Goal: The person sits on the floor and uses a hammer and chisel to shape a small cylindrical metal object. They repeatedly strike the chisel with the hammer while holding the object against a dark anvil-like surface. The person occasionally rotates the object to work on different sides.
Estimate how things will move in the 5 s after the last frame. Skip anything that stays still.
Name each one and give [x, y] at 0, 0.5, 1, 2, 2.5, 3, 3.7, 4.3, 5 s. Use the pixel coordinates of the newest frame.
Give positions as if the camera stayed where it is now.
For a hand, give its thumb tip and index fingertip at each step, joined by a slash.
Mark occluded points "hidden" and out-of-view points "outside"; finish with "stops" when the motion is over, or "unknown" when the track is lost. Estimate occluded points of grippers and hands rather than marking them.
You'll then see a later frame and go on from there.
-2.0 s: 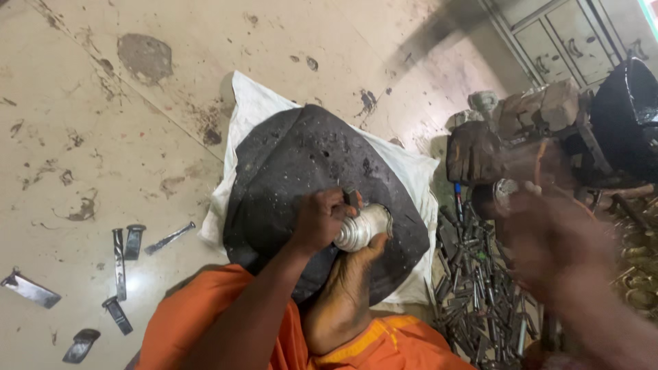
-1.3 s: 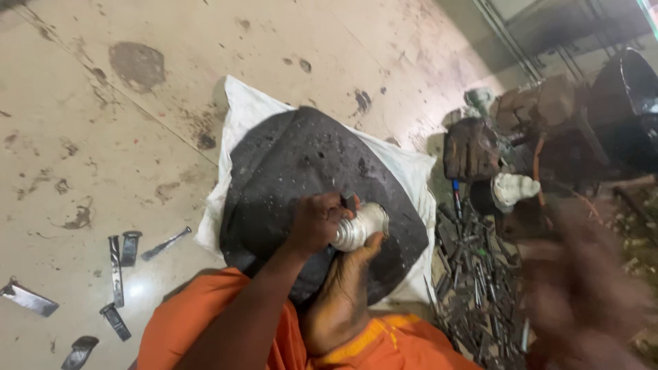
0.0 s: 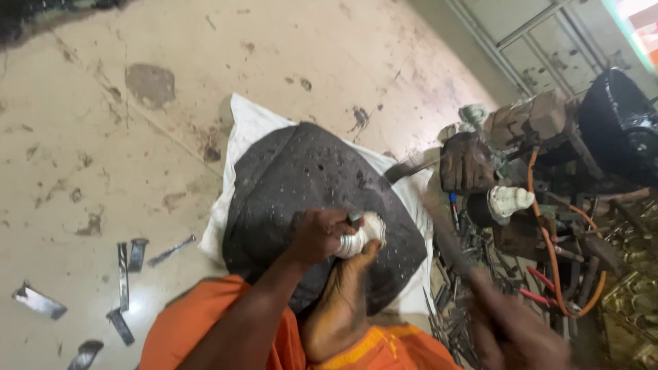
hammer with wooden handle: [450, 245] [485, 304] [461, 249] [411, 231] [537, 229] [494, 263] [478, 313] [449, 355] [542, 225]
small steel chisel: [352, 219] [352, 223] [326, 197] [343, 211] [345, 210] [347, 217] [351, 225] [352, 236] [341, 209]
left hand: [353, 225]/[359, 219] [351, 240]/[355, 230] [333, 202]/[337, 194] [343, 216]/[347, 214] [342, 212]/[345, 209] [346, 221]/[352, 216] [345, 238]/[351, 222] [351, 238]/[360, 233] [338, 212]/[347, 210]
right hand: [475, 316]/[480, 284] [485, 329]/[497, 314] [458, 291]/[478, 252] [440, 277]/[436, 230] [484, 288]/[503, 243] [449, 296]/[454, 255] [455, 327]/[470, 293] [434, 335]/[447, 305] [489, 281]/[505, 244]

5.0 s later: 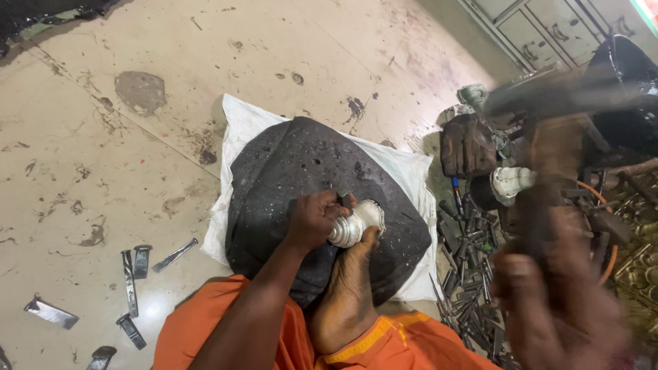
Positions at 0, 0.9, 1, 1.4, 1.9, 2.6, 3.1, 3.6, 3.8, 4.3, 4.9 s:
hammer with wooden handle: [543, 206] [412, 267] [453, 281] [433, 309] [426, 231] [370, 177] [366, 188] [356, 185] [380, 174] [407, 203] [471, 79]
small steel chisel: [341, 202] [353, 227] [356, 230] [358, 235] [332, 202] [317, 193] [334, 205] [297, 188] [306, 193] [331, 195] [343, 198]
left hand: [339, 206]/[348, 203] [352, 232]/[361, 221] [353, 233]/[361, 225] [353, 238]/[365, 233] [333, 208]/[336, 203] [323, 195]/[330, 196] [338, 209]/[343, 202] [309, 193]/[308, 183] [321, 197]/[315, 189] [342, 202]/[342, 194] [349, 206]/[352, 196]
right hand: [491, 265]/[506, 227] [436, 309]/[436, 287] [442, 310]/[445, 287] [420, 321]/[427, 303] [406, 240]/[401, 235] [362, 192]/[373, 187] [365, 205]/[370, 196] [353, 197]/[363, 182] [373, 194]/[383, 194] [425, 231]/[421, 199] [453, 153]/[447, 110]

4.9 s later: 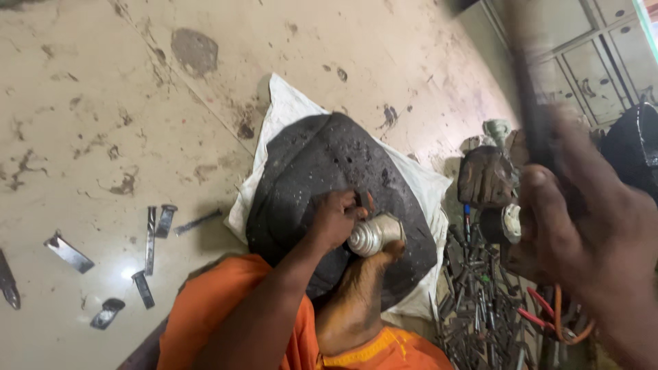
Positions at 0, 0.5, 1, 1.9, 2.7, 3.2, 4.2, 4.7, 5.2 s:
hammer with wooden handle: [537, 113] [422, 214] [460, 210] [433, 268] [460, 309] [430, 300] [393, 185] [379, 187] [425, 178]
small steel chisel: [361, 201] [358, 204] [362, 207] [368, 218] [370, 227] [368, 241] [337, 189] [336, 197] [345, 187]
left hand: [365, 211]/[371, 202] [362, 214]/[369, 207] [362, 214]/[371, 209] [365, 225]/[371, 220] [368, 237]/[367, 229] [363, 236]/[370, 229] [345, 193]/[348, 186] [343, 205]/[345, 197] [353, 196]/[355, 191]
right hand: [501, 180]/[502, 137] [479, 237]/[458, 202] [473, 277]/[475, 230] [449, 329]/[459, 288] [451, 346]/[471, 319] [438, 337]/[456, 318] [389, 212]/[396, 207] [381, 208]/[390, 196] [410, 212]/[423, 206]

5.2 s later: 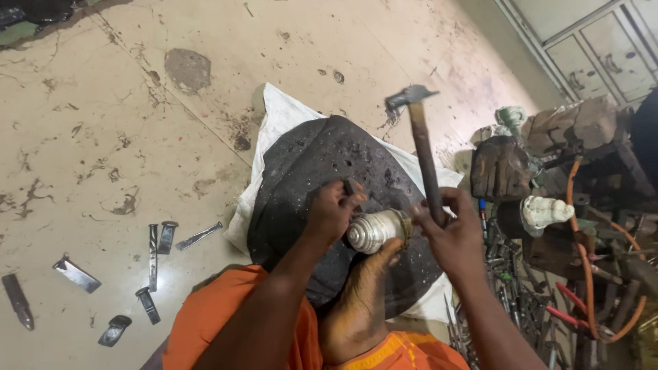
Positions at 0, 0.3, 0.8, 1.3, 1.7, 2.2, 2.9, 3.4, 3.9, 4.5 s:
hammer with wooden handle: [429, 175] [440, 198] [425, 208] [548, 199] [580, 259] [437, 255] [461, 289] [442, 318] [492, 355] [487, 307]
small steel chisel: [349, 189] [357, 194] [363, 199] [370, 203] [372, 205] [371, 213] [373, 223] [375, 232] [378, 241] [372, 240]
left hand: [358, 198]/[359, 193] [365, 204]/[368, 196] [364, 209]/[373, 201] [367, 214]/[374, 206] [371, 220]/[375, 216] [363, 223]/[365, 218] [374, 234]/[377, 220] [369, 237]/[378, 227] [372, 243]/[385, 237] [366, 235]/[378, 227]
right hand: [415, 211]/[430, 204] [450, 241]/[456, 206] [467, 241]/[454, 192] [510, 259]/[519, 213] [489, 291]/[504, 246] [467, 321]/[469, 280] [461, 335]/[469, 303] [456, 344]/[470, 322] [460, 346]/[473, 328] [464, 330]/[487, 313]

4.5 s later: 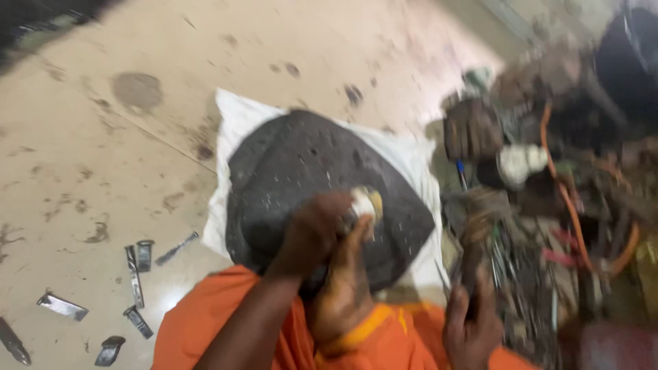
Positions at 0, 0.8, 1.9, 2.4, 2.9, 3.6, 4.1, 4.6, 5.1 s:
hammer with wooden handle: [473, 262] [386, 165] [409, 153] [433, 123] [399, 182] [444, 183] [417, 205] [534, 234] [409, 229]
small steel chisel: [347, 220] [309, 176] [323, 175] [345, 183] [344, 186] [347, 189] [347, 192] [343, 193] [341, 194]
left hand: [341, 216]/[350, 206] [319, 179]/[321, 174] [335, 184]/[334, 175] [348, 196]/[351, 187] [345, 193]/[338, 177] [344, 200]/[345, 194] [340, 199]/[342, 192] [339, 196]/[347, 191] [344, 209]/[347, 187]
right hand: [455, 288]/[474, 268] [372, 184]/[386, 183] [394, 183]/[405, 168] [442, 175]/[442, 130] [462, 182]/[464, 145] [466, 225]/[468, 171] [443, 246]/[444, 199] [453, 258]/[464, 215] [438, 277]/[440, 242]

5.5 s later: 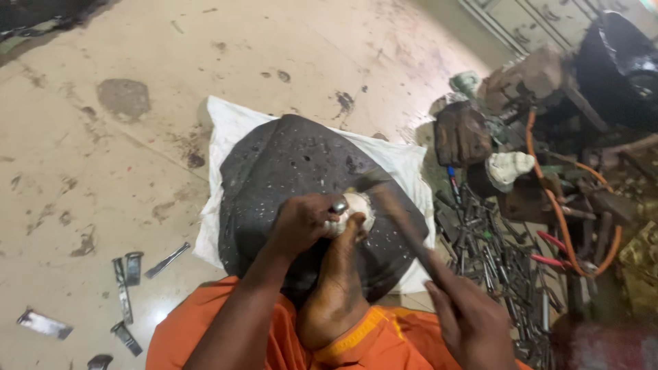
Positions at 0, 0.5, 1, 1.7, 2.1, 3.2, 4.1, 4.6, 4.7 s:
hammer with wooden handle: [416, 245] [477, 307] [436, 271] [439, 225] [432, 202] [403, 261] [386, 186] [377, 181] [378, 176]
small steel chisel: [337, 207] [339, 212] [346, 222] [322, 187] [338, 195] [343, 223] [311, 186] [295, 176] [277, 169]
left hand: [336, 224]/[342, 200] [338, 224]/[337, 210] [343, 222]/[350, 215] [325, 196]/[330, 187] [337, 204]/[337, 197] [335, 219]/[345, 210] [321, 188]/[321, 186] [303, 179]/[307, 175] [293, 174]/[290, 164]
right hand: [431, 294]/[438, 260] [445, 310]/[454, 279] [436, 311]/[447, 291] [440, 268]/[453, 227] [426, 263]/[430, 222] [413, 295]/[422, 263] [368, 202]/[379, 197] [363, 198]/[375, 193] [367, 195]/[381, 193]

